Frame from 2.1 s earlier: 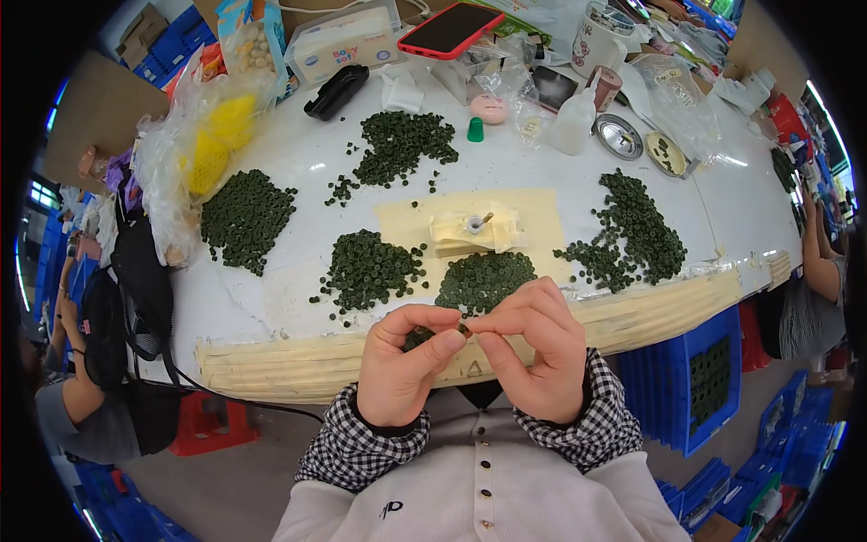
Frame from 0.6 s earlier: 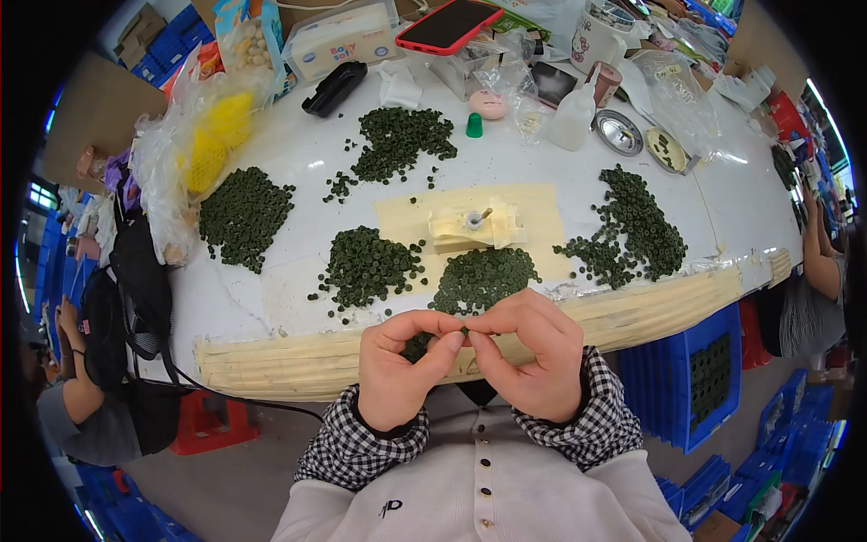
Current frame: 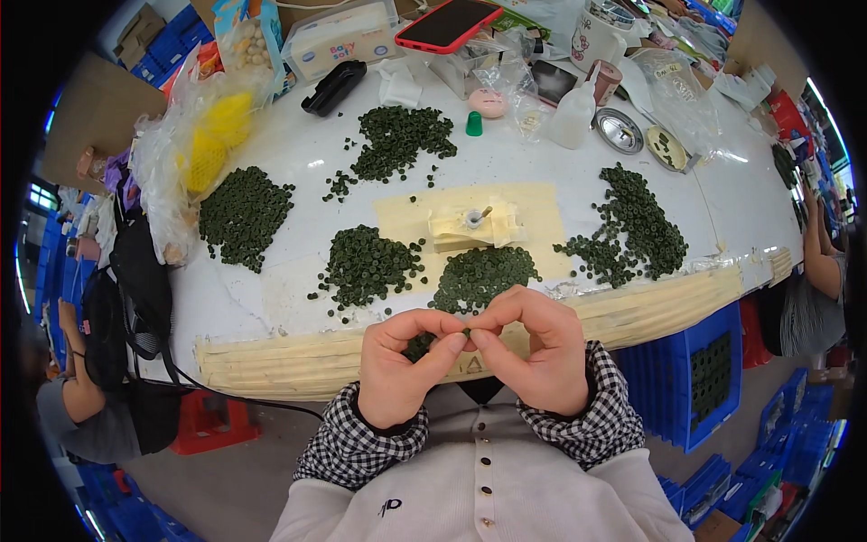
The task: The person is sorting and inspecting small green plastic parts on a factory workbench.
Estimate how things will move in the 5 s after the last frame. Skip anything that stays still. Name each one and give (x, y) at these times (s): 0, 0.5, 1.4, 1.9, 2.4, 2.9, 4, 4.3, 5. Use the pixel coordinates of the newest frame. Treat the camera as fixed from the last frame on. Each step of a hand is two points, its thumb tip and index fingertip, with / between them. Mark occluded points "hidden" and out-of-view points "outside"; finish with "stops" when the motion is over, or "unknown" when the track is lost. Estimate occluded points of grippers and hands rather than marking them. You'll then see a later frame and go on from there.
handful of small green plastic parts: (419, 346) hidden hidden (387, 343) hidden hidden (427, 322) stops
small green plastic cap: (466, 333) (444, 315) hidden hidden hidden hidden hidden hidden hidden
small green plastic cap: hidden hidden hidden hidden hidden (430, 310) (465, 314) (474, 319) (475, 318)
left hand: (456, 340)/(461, 330) (424, 321)/(433, 318) (362, 298)/(376, 266) (383, 305)/(410, 278) (390, 308)/(412, 310) (410, 314)/(431, 294) (457, 325)/(460, 304) (466, 331)/(468, 312) (466, 333)/(466, 312)
right hand: (481, 336)/(479, 327) (477, 320)/(480, 312) outside (465, 505)/(453, 504) (510, 306)/(516, 297) (521, 297)/(525, 292) (504, 317)/(505, 305) (494, 320)/(496, 310) (493, 325)/(492, 311)

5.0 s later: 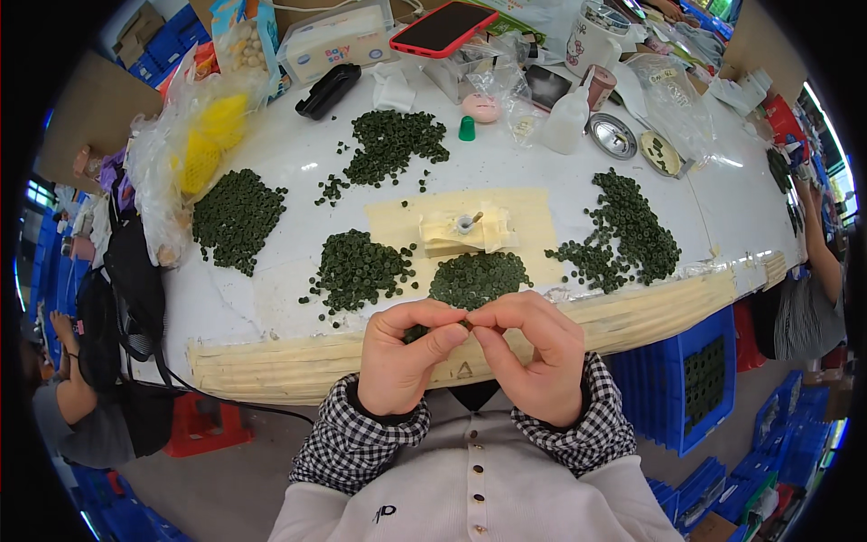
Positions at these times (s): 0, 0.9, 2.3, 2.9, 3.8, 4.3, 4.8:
handful of small green plastic parts: (415, 333) (424, 342) (397, 322) (356, 350) (396, 362) (404, 367) (409, 362)
small green plastic cap: (466, 324) (477, 335) (450, 305) hidden hidden hidden hidden
left hand: (456, 338)/(456, 318) (467, 340)/(476, 331) (431, 312)/(438, 308) (358, 298)/(373, 275) (403, 316)/(427, 296) (422, 316)/(440, 307) (426, 322)/(446, 307)
right hand: (484, 331)/(482, 317) (490, 338)/(490, 325) (501, 318)/(504, 309) (495, 335)/(504, 326) (491, 291)/(495, 284) (509, 300)/(504, 288) (496, 331)/(494, 318)

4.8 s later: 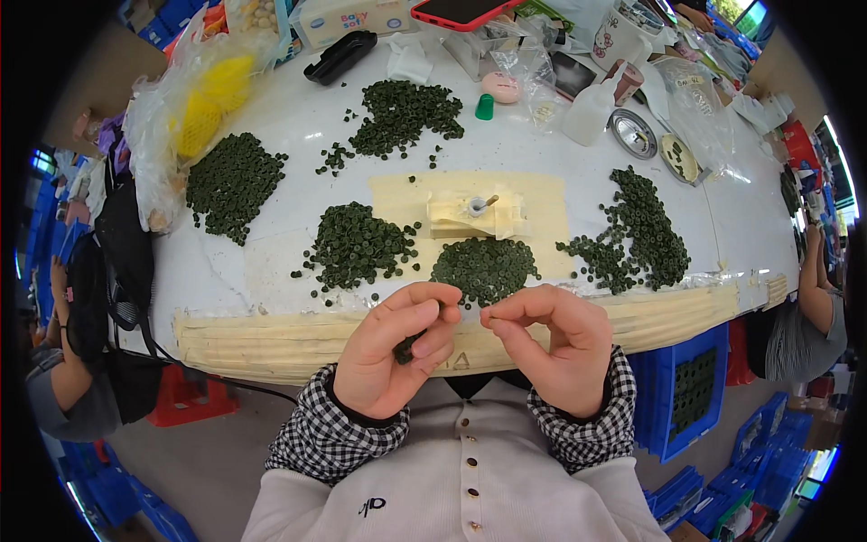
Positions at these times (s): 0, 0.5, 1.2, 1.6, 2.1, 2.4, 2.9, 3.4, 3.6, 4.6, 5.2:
handful of small green plastic parts: (405, 350) (405, 333) (405, 337) (398, 345) (401, 346) (406, 342) (403, 347) (405, 350) (405, 350) (372, 332) (397, 349)
small green plastic cap: (442, 306) (449, 326) (461, 330) (465, 333) (468, 340) (467, 344) (467, 337) (467, 339) (466, 339) hidden hidden
left hand: (427, 309)/(449, 294) (446, 338)/(449, 312) (453, 344)/(454, 321) (456, 347)/(456, 325) (459, 353)/(463, 333) (460, 354)/(463, 341) (454, 341)/(460, 334) (456, 344)/(459, 335) (453, 343)/(455, 337) (365, 285)/(392, 276) (419, 305)/(445, 280)
right hand: (500, 324)/(499, 310) (498, 329)/(494, 321) (486, 332)/(491, 322) (481, 335)/(483, 324) (485, 341)/(486, 332) (482, 343)/(485, 333) (480, 340)/(486, 332) (480, 344)/(483, 330) (479, 343)/(478, 330) (473, 292)/(481, 284) (502, 285)/(502, 274)

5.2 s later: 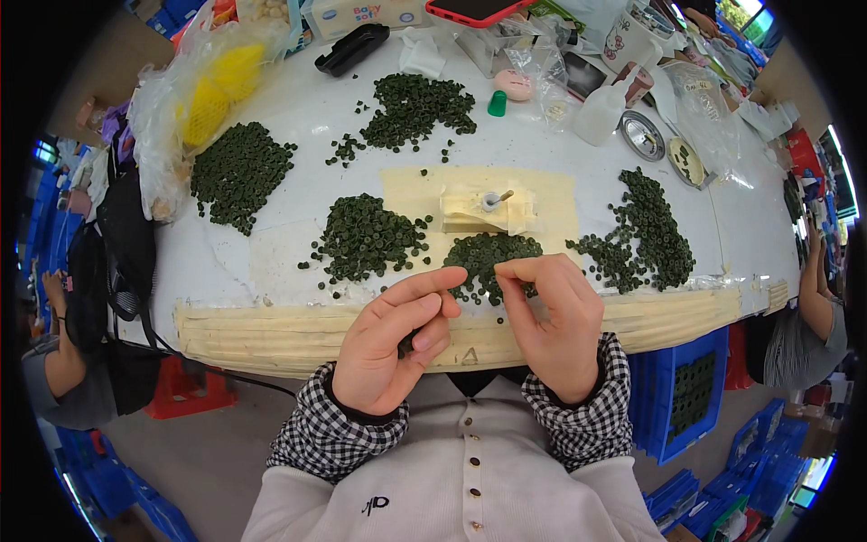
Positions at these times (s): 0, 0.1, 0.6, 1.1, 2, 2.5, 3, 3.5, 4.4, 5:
handful of small green plastic parts: (406, 343) (408, 338) (414, 320) (421, 301) (424, 311) (422, 311) (428, 322) (427, 326) (359, 305) (375, 316)
small green plastic cap: hidden hidden hidden (461, 296) (475, 310) (470, 315) (486, 318) (486, 320) hidden hidden
left hand: (430, 298)/(457, 274) (440, 297)/(463, 282) (439, 280)/(465, 271) (447, 300)/(455, 284) (454, 307)/(467, 299) (453, 306)/(463, 304) (470, 322)/(484, 319) (472, 324)/(479, 320) (354, 261)/(376, 258) (368, 274)/(399, 263)
right hand: (513, 281)/(514, 270) (510, 283)/(509, 268) (506, 286)/(509, 272) (507, 306)/(507, 294) (492, 311)/(499, 303) (484, 323)/(488, 311) (499, 324)/(507, 311) (499, 329)/(505, 314) (527, 287)/(532, 275) (493, 294)/(496, 284)

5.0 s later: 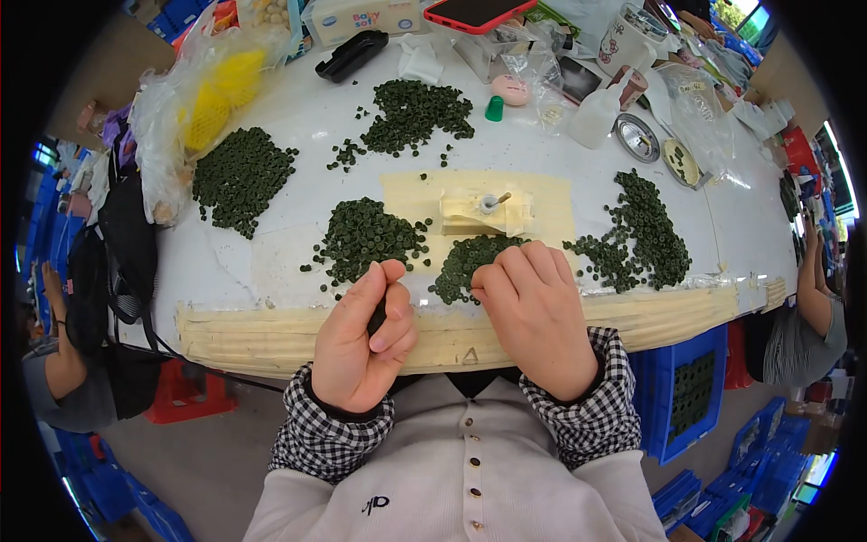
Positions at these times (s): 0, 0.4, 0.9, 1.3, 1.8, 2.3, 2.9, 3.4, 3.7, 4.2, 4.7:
handful of small green plastic parts: (377, 317) (390, 332) (411, 343) hidden hidden hidden (425, 317) (416, 319) (432, 325) stops
small green plastic cap: hidden hidden hidden hidden (454, 297) (464, 302) (475, 306) (470, 303) (482, 322) (489, 331) (489, 326)
left hand: (369, 276)/(399, 266) (395, 283)/(429, 261) (430, 285)/(456, 278) (436, 292)/(461, 283) (437, 299)/(456, 283) (448, 304)/(469, 290) (461, 308)/(481, 299) (460, 308)/(469, 293) (470, 321)/(488, 313) (476, 330)/(488, 331) (478, 330)/(486, 323)
right hand: (491, 295)/(494, 286) (505, 287)/(506, 281) (509, 291)/(504, 269) (513, 293)/(516, 273) (497, 316)/(498, 298) (499, 311)/(499, 297) (494, 311)/(499, 296) (490, 325)/(489, 302) (497, 333)/(497, 314) (501, 337)/(506, 318) (506, 329)/(505, 316)

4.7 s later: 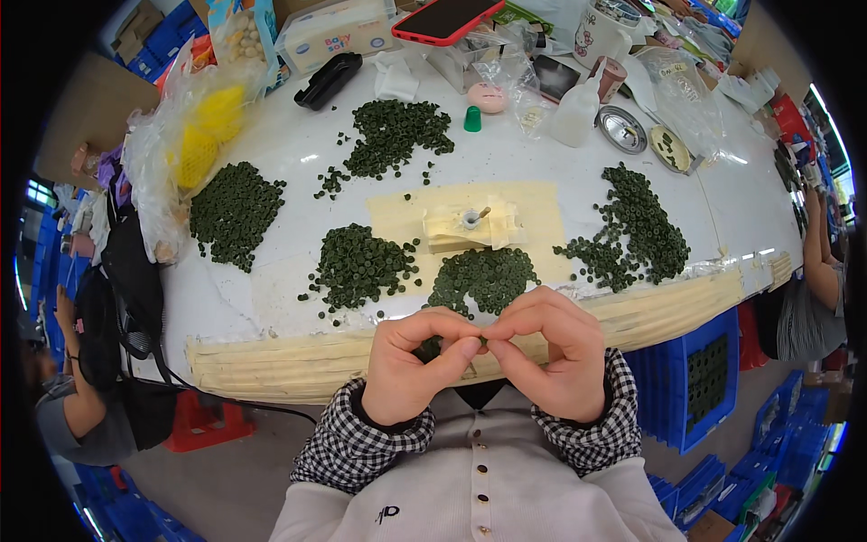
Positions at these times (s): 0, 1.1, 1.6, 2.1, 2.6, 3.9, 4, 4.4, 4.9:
handful of small green plastic parts: (428, 348) (370, 335) (388, 348) (390, 351) (391, 354) hidden hidden (409, 346) (415, 352)
small green plastic cap: hidden hidden hidden hidden hidden (433, 324) (441, 326) (452, 334) (461, 347)
left hand: (473, 344)/(480, 336) (361, 295)/(376, 276) (388, 301)/(421, 278) (385, 312)/(411, 302) (391, 311)/(416, 297) (418, 331)/(432, 310) (425, 333)/(436, 311) (437, 342)/(449, 323) (444, 348)/(454, 341)
right hand: (499, 341)/(495, 329) (481, 296)/(480, 290) (491, 304)/(492, 301) (487, 304)/(489, 294) (492, 297)/(490, 285) (488, 343)/(484, 329) (485, 345)/(482, 328) (476, 343)/(471, 332) (474, 353)/(481, 337)

